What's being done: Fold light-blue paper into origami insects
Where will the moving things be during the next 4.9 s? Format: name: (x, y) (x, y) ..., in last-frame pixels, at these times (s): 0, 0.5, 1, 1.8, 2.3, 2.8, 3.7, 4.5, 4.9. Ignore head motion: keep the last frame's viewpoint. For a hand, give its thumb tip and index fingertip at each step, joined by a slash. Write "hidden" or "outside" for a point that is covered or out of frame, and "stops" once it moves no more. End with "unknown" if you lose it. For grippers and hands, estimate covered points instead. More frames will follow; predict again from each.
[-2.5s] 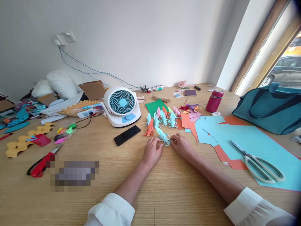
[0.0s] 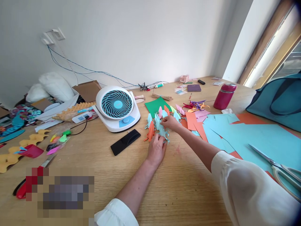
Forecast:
light-blue folded paper insect upper body: (159, 126) (160, 126) (160, 126) (165, 131) (166, 131) (168, 133) (184, 138) (191, 148) (191, 148)
light-blue origami insect base with legs: (164, 136) (164, 135) (164, 135) (165, 137) (165, 138) (166, 138) (176, 144) stops
left hand: (164, 143)/(166, 142) (163, 142)/(165, 140) (165, 141)/(163, 138) (165, 138)/(163, 137) (166, 138)/(163, 136) (166, 140)/(164, 136) (178, 138)/(177, 139) (189, 138)/(187, 139) (189, 137)/(187, 140)
right hand: (160, 124)/(161, 122) (164, 123)/(166, 121) (163, 124)/(165, 122) (166, 129)/(167, 127) (166, 130)/(167, 127) (171, 134)/(164, 129) (183, 140)/(180, 134) (189, 142)/(190, 142) (189, 142)/(189, 143)

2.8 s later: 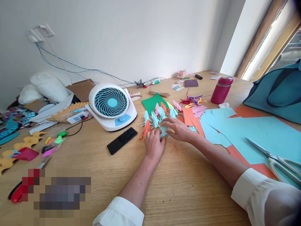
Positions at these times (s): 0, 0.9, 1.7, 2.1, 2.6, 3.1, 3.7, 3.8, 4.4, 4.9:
light-blue folded paper insect upper body: (164, 131) (180, 135) (186, 145) (186, 145) (186, 142) (189, 146) (186, 148) (186, 150) (189, 138) (185, 137)
light-blue origami insect base with legs: (162, 136) (171, 141) stops
left hand: (162, 137)/(161, 133) (174, 134)/(173, 135) (184, 134)/(182, 135) (183, 134)/(182, 137) (183, 135)/(184, 136) (184, 141)/(189, 139) (181, 142)/(181, 144) (180, 142)/(182, 146) (179, 134)/(178, 137) (177, 134)/(179, 135)
right hand: (168, 131)/(160, 126) (179, 136)/(176, 131) (184, 139)/(186, 139) (184, 138)/(185, 139) (188, 139)/(187, 141) (188, 139)/(188, 143) (188, 144)/(185, 146) (187, 146)/(185, 146) (188, 131)/(187, 131) (188, 136)/(192, 132)

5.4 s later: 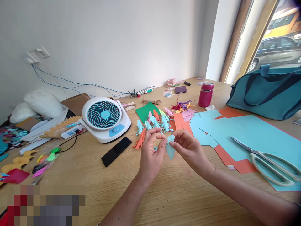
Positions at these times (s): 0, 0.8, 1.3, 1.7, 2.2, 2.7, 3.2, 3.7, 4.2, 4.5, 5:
light-blue folded paper insect upper body: (170, 146) (171, 146) (171, 145) (172, 144) (172, 146) (172, 144) (171, 141) (180, 134) (187, 146) stops
light-blue origami insect base with legs: (158, 148) (158, 148) (158, 148) (158, 148) (158, 148) (158, 148) (158, 148) (158, 148) (164, 146) (172, 145) (176, 148)
left hand: (166, 139)/(168, 142) (167, 140)/(168, 141) (167, 141)/(167, 141) (170, 142)/(169, 140) (168, 141)/(168, 144) (164, 139)/(165, 142) (166, 139)/(165, 141) (159, 139)/(159, 138) (164, 148)/(162, 145) (172, 149)/(172, 143) (176, 153)/(176, 145)
right hand: (171, 143)/(173, 138) (172, 143)/(174, 140) (172, 143)/(174, 142) (173, 143)/(174, 144) (172, 144)/(173, 141) (173, 139)/(173, 138) (170, 143)/(169, 136) (177, 138)/(176, 131) (185, 150)/(183, 144) (186, 152)/(182, 147) (188, 151)/(182, 145)

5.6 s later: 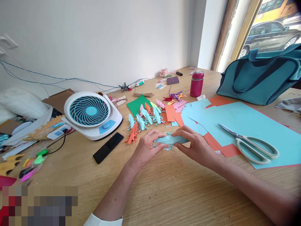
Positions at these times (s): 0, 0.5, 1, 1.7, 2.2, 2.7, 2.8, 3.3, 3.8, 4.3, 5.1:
light-blue folded paper insect upper body: (173, 139) (174, 140) (174, 140) (177, 140) (175, 141) (173, 143) (173, 143) (173, 143) (179, 137) (176, 142) (170, 140)
light-blue origami insect base with legs: (164, 144) (166, 145) (167, 145) (165, 147) (167, 151) (167, 151) (167, 151) (167, 151) (167, 151) (164, 146) (167, 144)
left hand: (167, 144)/(169, 136) (168, 145)/(170, 137) (169, 144)/(169, 136) (165, 140)/(166, 140) (170, 141)/(169, 144) (171, 141)/(170, 148) (171, 141)/(170, 147) (171, 141)/(171, 148) (160, 142)/(158, 137) (162, 148)/(164, 145) (164, 145)/(166, 139)

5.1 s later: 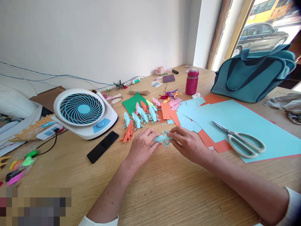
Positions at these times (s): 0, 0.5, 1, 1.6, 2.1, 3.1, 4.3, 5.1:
light-blue folded paper insect upper body: (166, 137) (165, 138) (168, 139) (169, 139) (169, 139) (170, 137) (169, 139) (171, 146)
light-blue origami insect base with legs: (161, 141) (162, 142) (164, 143) (164, 143) (164, 144) (165, 143) (168, 146) (170, 151)
left hand: (159, 143)/(161, 137) (161, 142)/(164, 137) (162, 143)/(164, 138) (163, 144)/(165, 138) (163, 144)/(166, 138) (163, 142)/(166, 138) (164, 145)/(165, 140) (167, 150)/(166, 148)
right hand: (172, 138)/(167, 137) (171, 140)/(166, 138) (171, 140)/(167, 138) (171, 141)/(169, 138) (171, 141)/(169, 138) (173, 137)/(169, 136) (172, 136)/(171, 136) (175, 148)/(171, 145)

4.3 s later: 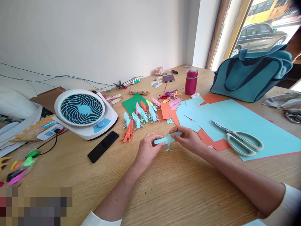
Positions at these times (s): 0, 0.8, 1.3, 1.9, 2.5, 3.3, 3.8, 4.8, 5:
light-blue folded paper insect upper body: (168, 138) (171, 145) (170, 146) (173, 144) (170, 139) (167, 143) (165, 143) (165, 148) (165, 148)
light-blue origami insect base with legs: (167, 144) (170, 151) (170, 151) (170, 151) (169, 150) (168, 155) (164, 155) (167, 164) (167, 163)
left hand: (163, 144)/(165, 139) (167, 150)/(166, 147) (167, 150)/(169, 147) (162, 145)/(167, 145) (167, 150)/(165, 147) (163, 145)/(165, 149) (165, 134)/(166, 130) (163, 134)/(164, 140) (162, 137)/(165, 141)
right hand: (172, 135)/(170, 136) (175, 147)/(170, 144) (175, 148)/(173, 146) (175, 142)/(173, 138) (182, 144)/(178, 147) (176, 145)/(175, 150) (172, 144)/(171, 144) (165, 142)/(168, 146) (166, 142)/(167, 145)

